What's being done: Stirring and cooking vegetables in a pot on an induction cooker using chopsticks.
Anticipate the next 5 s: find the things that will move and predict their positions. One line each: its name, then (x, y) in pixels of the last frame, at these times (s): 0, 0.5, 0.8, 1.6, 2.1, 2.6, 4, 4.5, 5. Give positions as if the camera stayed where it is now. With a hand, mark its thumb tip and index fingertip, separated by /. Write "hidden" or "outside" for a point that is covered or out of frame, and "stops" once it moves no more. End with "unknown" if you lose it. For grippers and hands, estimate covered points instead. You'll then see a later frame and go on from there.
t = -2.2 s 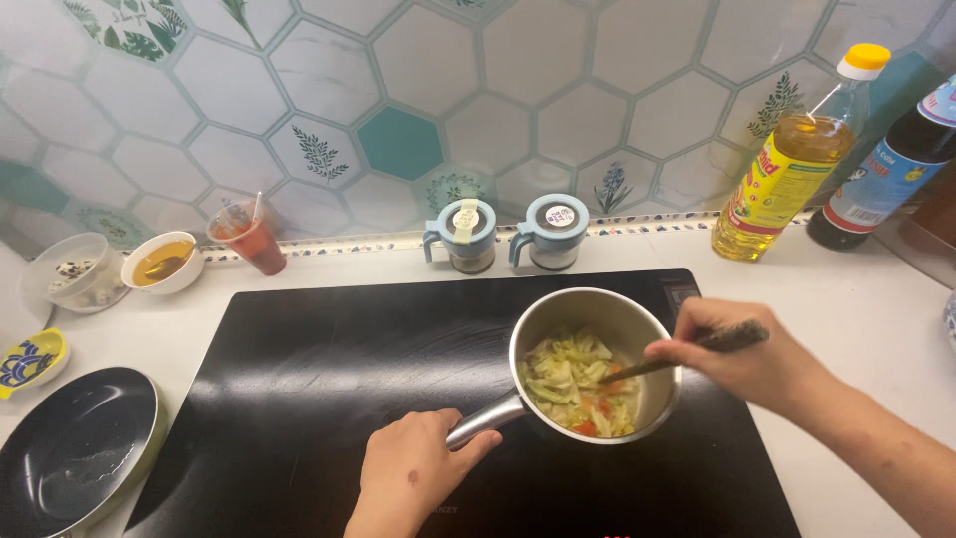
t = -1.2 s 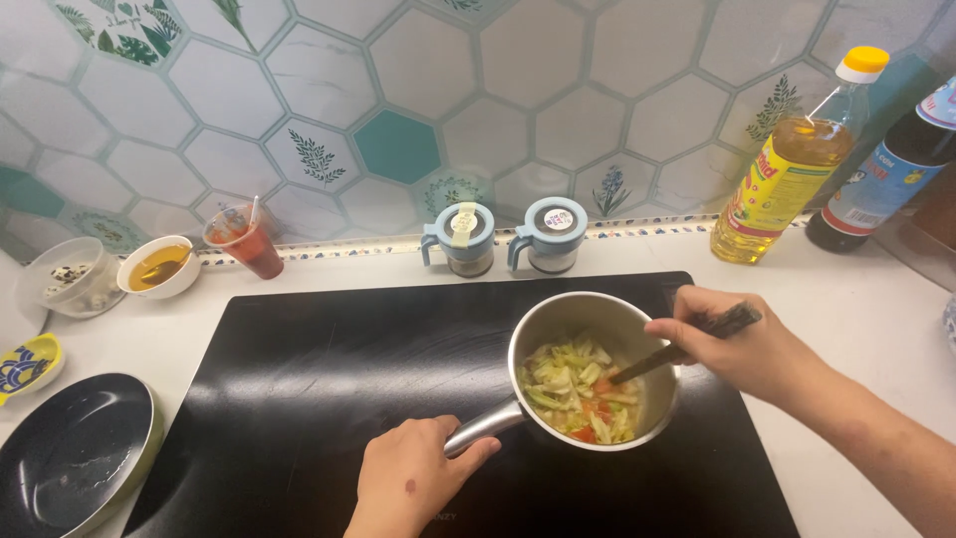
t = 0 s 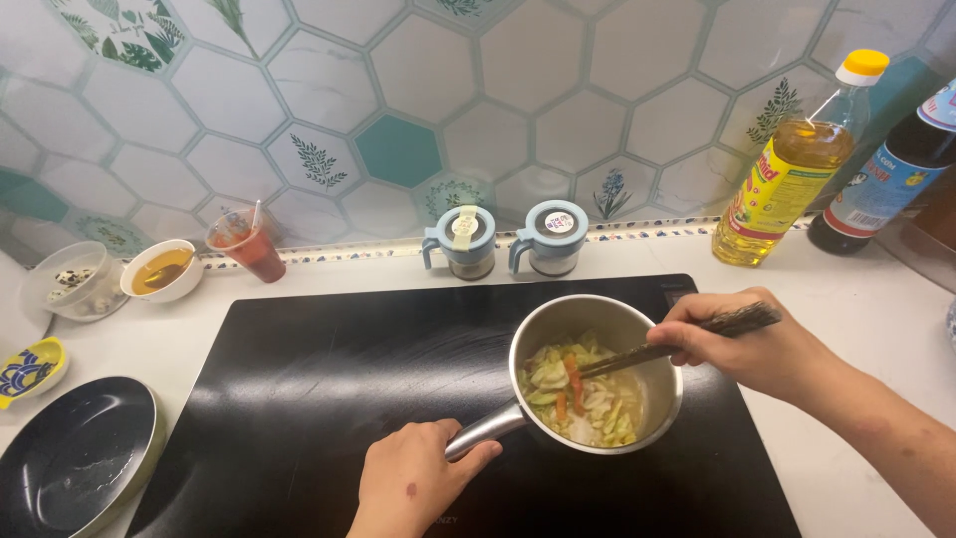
pair of dark wooden chopsticks: (677, 344) (648, 350) (641, 373) (638, 372) (648, 357) (641, 335) (668, 381) (633, 385) (645, 364)
right hand: (654, 331)/(655, 338) (634, 349)/(625, 344) (616, 368)/(616, 369) (619, 351)/(627, 367) (627, 357)/(627, 356) (627, 311)/(621, 327) (625, 366)/(649, 375) (618, 384)/(625, 385) (624, 365)/(629, 365)

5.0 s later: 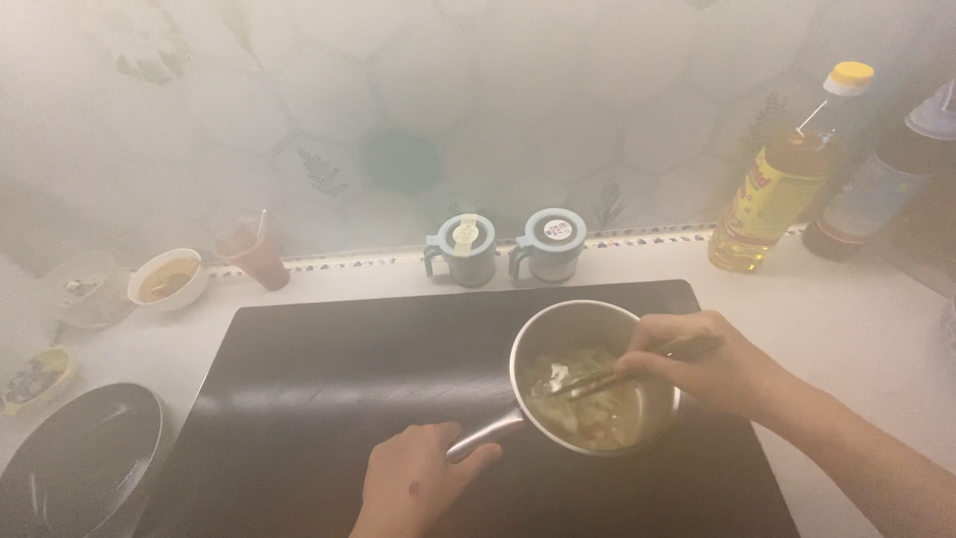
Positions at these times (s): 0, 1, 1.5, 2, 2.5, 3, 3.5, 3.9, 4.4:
pair of dark wooden chopsticks: (638, 368) (656, 388) (683, 360) (676, 363) (634, 387) (640, 356) (666, 330) (643, 392) (657, 364)
right hand: (618, 369)/(623, 369) (637, 383)/(649, 381) (650, 343)/(680, 359) (645, 351)/(675, 351) (623, 364)/(635, 378) (620, 346)/(632, 357) (633, 333)/(644, 324) (614, 390)/(634, 390) (630, 369)/(635, 369)

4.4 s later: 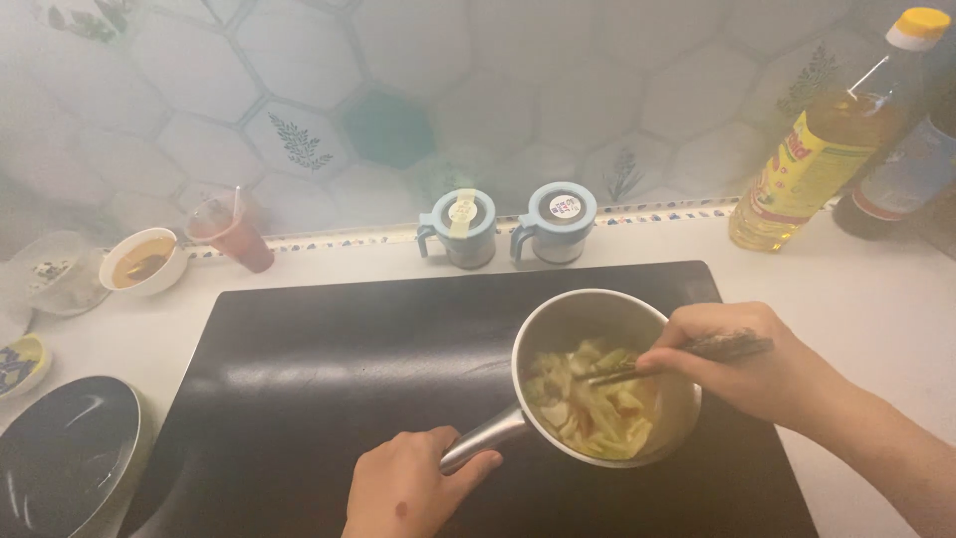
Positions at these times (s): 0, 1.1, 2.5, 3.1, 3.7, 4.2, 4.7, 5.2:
pair of dark wooden chopsticks: (680, 362) (666, 359) (649, 367) (617, 366) (631, 347) (668, 355) (730, 358) (739, 341)
left hand: (493, 457)/(457, 457) (492, 457)/(456, 453) (487, 453)/(457, 449) (488, 452)/(449, 457) (489, 454)/(455, 452) (490, 455)/(458, 446) (490, 453)/(456, 449) (572, 530)/(556, 510)
right hand: (649, 367)/(655, 366) (626, 364)/(645, 356) (632, 341)/(654, 360) (601, 340)/(613, 353) (619, 322)/(626, 339) (645, 347)/(651, 343) (724, 339)/(737, 341) (741, 305)/(728, 325)

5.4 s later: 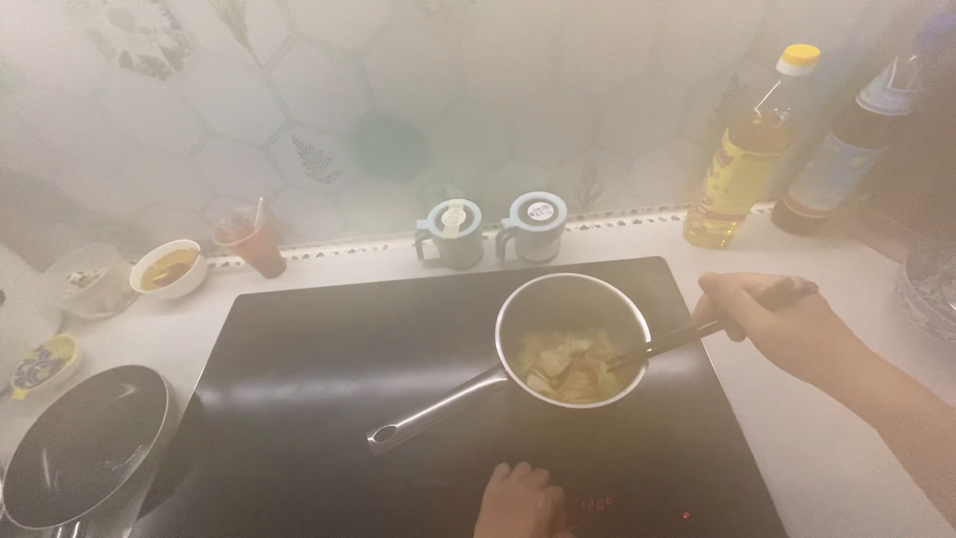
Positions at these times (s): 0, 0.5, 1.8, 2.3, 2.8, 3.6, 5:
pair of dark wooden chopsticks: (713, 324) (695, 319) (684, 317) (648, 377) (651, 383) (642, 360) (656, 355)
left hand: (564, 536)/(550, 514) (570, 536)/(543, 511) (480, 430)/(449, 429) (479, 430)/(441, 445) stops
right hand: (707, 277)/(707, 322) (686, 299)/(679, 310) (659, 303)/(665, 318) (637, 354)/(628, 353) (619, 347)/(626, 368) (628, 350)/(632, 351) (639, 355)/(647, 352)

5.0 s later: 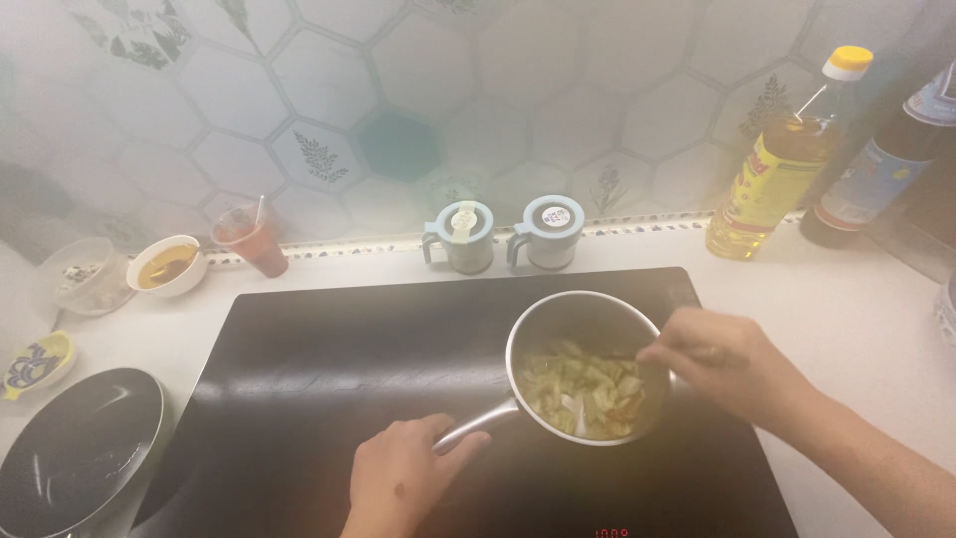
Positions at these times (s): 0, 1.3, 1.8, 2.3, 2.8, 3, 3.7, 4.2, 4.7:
pair of dark wooden chopsticks: (669, 357) (686, 335) (658, 363) (682, 319) (641, 384) (666, 325) (672, 353) (649, 391) (657, 342)
right hand: (650, 357)/(659, 354) (672, 333)/(679, 334) (633, 338)/(647, 352) (673, 316)/(679, 321) (623, 376)/(642, 380) (669, 312)/(664, 315) (657, 337)/(672, 347) (625, 359)/(642, 381) (641, 347)/(649, 344)

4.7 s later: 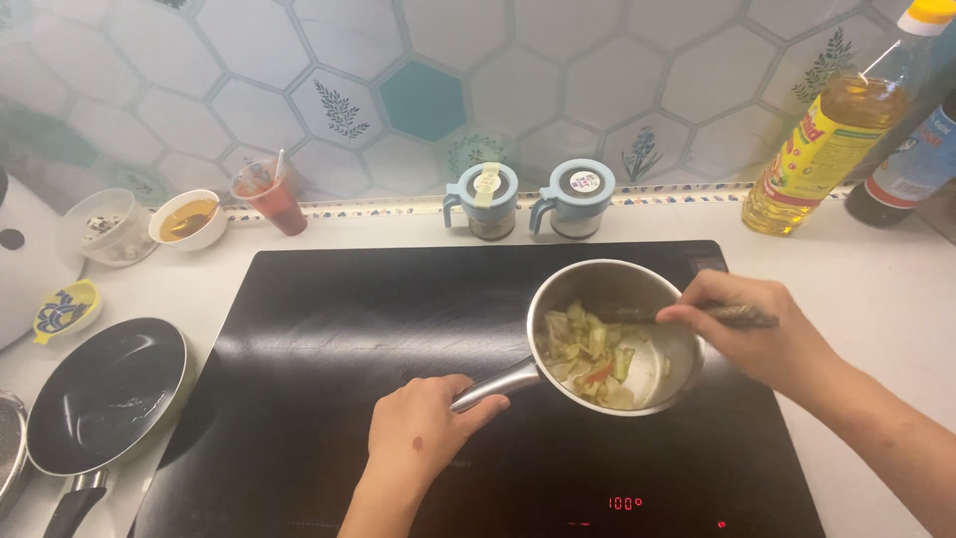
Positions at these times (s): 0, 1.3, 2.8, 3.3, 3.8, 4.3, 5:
pair of dark wooden chopsticks: (689, 315) (685, 314) (708, 324) (701, 326) (684, 314) (704, 299) (696, 316)
left hand: (505, 404)/(469, 408) (506, 407)/(470, 410) (555, 433)/(533, 410) outside/(580, 521) (510, 397)/(481, 382) (503, 402)/(471, 418) (502, 397)/(473, 404)
right hand: (671, 320)/(680, 317) (672, 311)/(673, 312) (703, 302)/(704, 314) (690, 301)/(693, 312) (658, 316)/(660, 317) (693, 293)/(690, 298) (686, 307)/(688, 314)

